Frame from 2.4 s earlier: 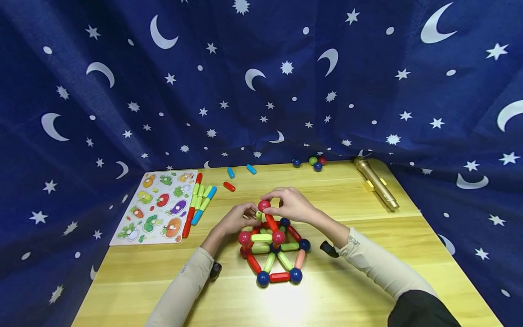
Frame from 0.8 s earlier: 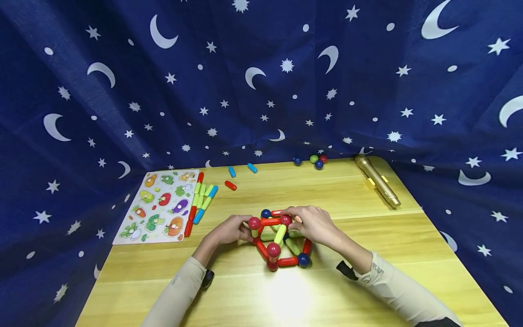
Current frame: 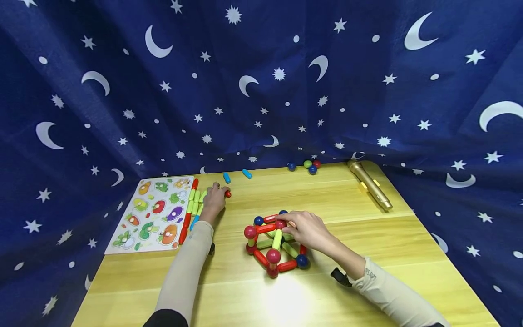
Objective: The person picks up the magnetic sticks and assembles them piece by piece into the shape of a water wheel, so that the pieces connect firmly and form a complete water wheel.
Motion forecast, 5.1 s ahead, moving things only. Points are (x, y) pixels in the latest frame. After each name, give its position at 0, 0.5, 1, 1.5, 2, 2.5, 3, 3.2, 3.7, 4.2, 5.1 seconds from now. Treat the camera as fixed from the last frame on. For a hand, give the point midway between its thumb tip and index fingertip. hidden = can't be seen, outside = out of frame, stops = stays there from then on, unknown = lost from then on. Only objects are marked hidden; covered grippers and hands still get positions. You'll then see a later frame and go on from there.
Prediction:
red magnetic stick: (226, 193) (259, 202) (275, 210) stops
blue magnetic stick: (194, 223) (194, 223) (194, 223) (197, 220) (200, 217) (200, 220) (208, 220) (235, 215) (259, 211) stops
left hand: (231, 194) (264, 205) (280, 211) (232, 211) (207, 223) (205, 222) (215, 220) (241, 212) (266, 212) (267, 220) (265, 219)
right hand: (283, 227) (286, 227) (289, 227) (287, 227) (288, 227) (288, 227) (288, 227) (288, 228) (288, 228) (287, 229) (316, 171)

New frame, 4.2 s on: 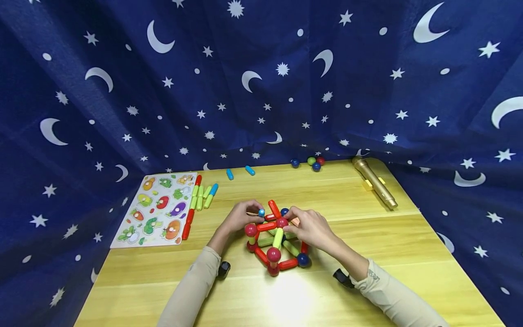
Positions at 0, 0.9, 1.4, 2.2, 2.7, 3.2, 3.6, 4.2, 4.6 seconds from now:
red magnetic stick: (275, 209) (275, 209) (275, 209) (275, 209) (275, 209) (275, 209) (275, 209) (262, 222) (263, 227)
blue magnetic stick: (261, 213) (259, 212) (258, 212) (258, 212) (259, 213) (259, 214) (259, 214) (249, 237) (252, 243)
dark blue magnetic ball: (315, 167) (314, 168) (314, 176) (265, 194) (261, 199) (260, 205) (260, 205) (247, 226) (249, 234)
left hand: (269, 217) (267, 216) (267, 217) (267, 217) (267, 217) (267, 217) (268, 218) (256, 242) (241, 218)
right hand: (289, 227) (320, 168) (319, 174) (270, 194) (263, 200) (262, 205) (285, 227) (281, 221) (280, 222)

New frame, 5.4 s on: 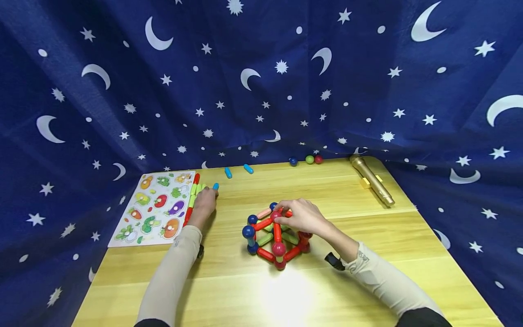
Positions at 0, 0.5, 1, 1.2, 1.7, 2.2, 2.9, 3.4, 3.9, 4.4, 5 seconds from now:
lime green magnetic stick: hidden hidden hidden (230, 193) (268, 206) stops
blue magnetic stick: (216, 187) (215, 190) (216, 192) (216, 192) (217, 194) (228, 193) (241, 193) (253, 210) stops
dark blue magnetic ball: (293, 162) (293, 162) (293, 162) (293, 162) (293, 162) (293, 162) (293, 162) (293, 162) (293, 162) (291, 163) (275, 173)
left hand: (218, 198) (218, 202) (221, 198) (240, 192) (274, 203) (239, 185) (246, 196) (260, 214) stops
right hand: (280, 220) (280, 219) (280, 219) (281, 219) (283, 220) (283, 220) (283, 220) (282, 220) (293, 183) (297, 163) (278, 174)

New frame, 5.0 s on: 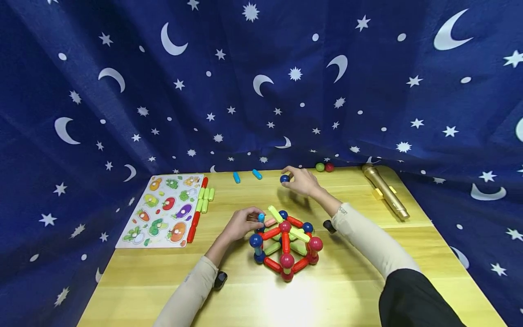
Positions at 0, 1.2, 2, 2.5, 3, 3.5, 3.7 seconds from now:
magnetic stick-and-ball wheel structure: (285, 245) (285, 245) (287, 247) (285, 236) (284, 227) stops
red magnetic stick: (270, 233) (270, 233) (273, 237) (278, 232) (280, 225) stops
blue magnetic stick: (257, 250) (257, 250) (260, 254) (270, 254) (276, 248) stops
dark blue magnetic ball: (256, 241) (256, 241) (257, 245) (268, 245) (274, 239) stops
dark blue magnetic ball: (284, 180) (262, 213) (261, 214) (256, 217) (256, 214) stops
right hand: (288, 180) (264, 216) (318, 252) (319, 224) (319, 208) (320, 205) (325, 212)

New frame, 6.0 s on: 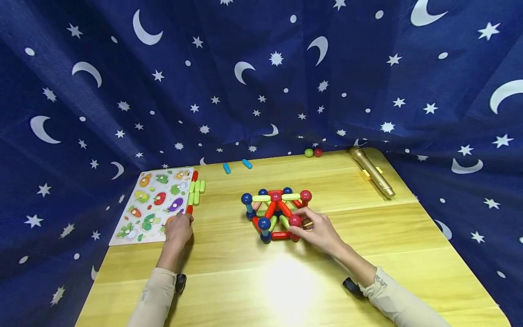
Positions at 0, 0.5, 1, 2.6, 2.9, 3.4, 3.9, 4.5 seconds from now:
red magnetic stick: hidden (228, 218) (249, 214) (254, 212) stops
red magnetic stick: (189, 210) (189, 210) (189, 210) (189, 207) (190, 205) (202, 203) (216, 200) (280, 222)
lime green magnetic stick: (202, 186) (202, 186) (202, 186) (202, 186) (202, 186) (212, 187) stops
left hand: (192, 225) (234, 215) (252, 207) (189, 205) (193, 207) (192, 209) (221, 203) (286, 225)

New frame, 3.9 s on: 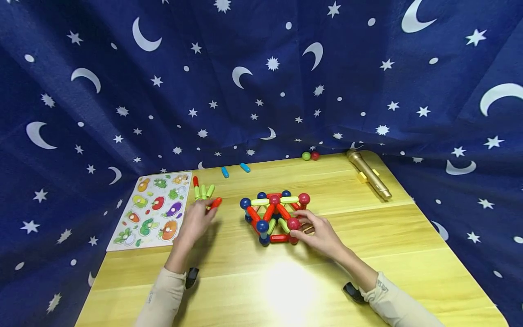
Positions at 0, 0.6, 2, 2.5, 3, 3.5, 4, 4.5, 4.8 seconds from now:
red magnetic stick: (269, 213) (269, 213) (262, 205) (257, 205) stops
dark blue magnetic ball: (245, 203) (245, 203) (243, 192) (249, 186) stops
red magnetic stick: (215, 203) (278, 224) (264, 221) (255, 220) (255, 220) (255, 220) (255, 220) hidden hidden
lime green magnetic stick: (201, 202) (204, 202) (204, 202) hidden hidden hidden (232, 200) (277, 219) (284, 222)
left hand: (219, 207) (284, 227) (267, 219) (214, 199) (208, 203) (206, 209) (241, 200) (285, 219) (293, 223)
right hand: (298, 227) (299, 229) (304, 209) (300, 222) stops

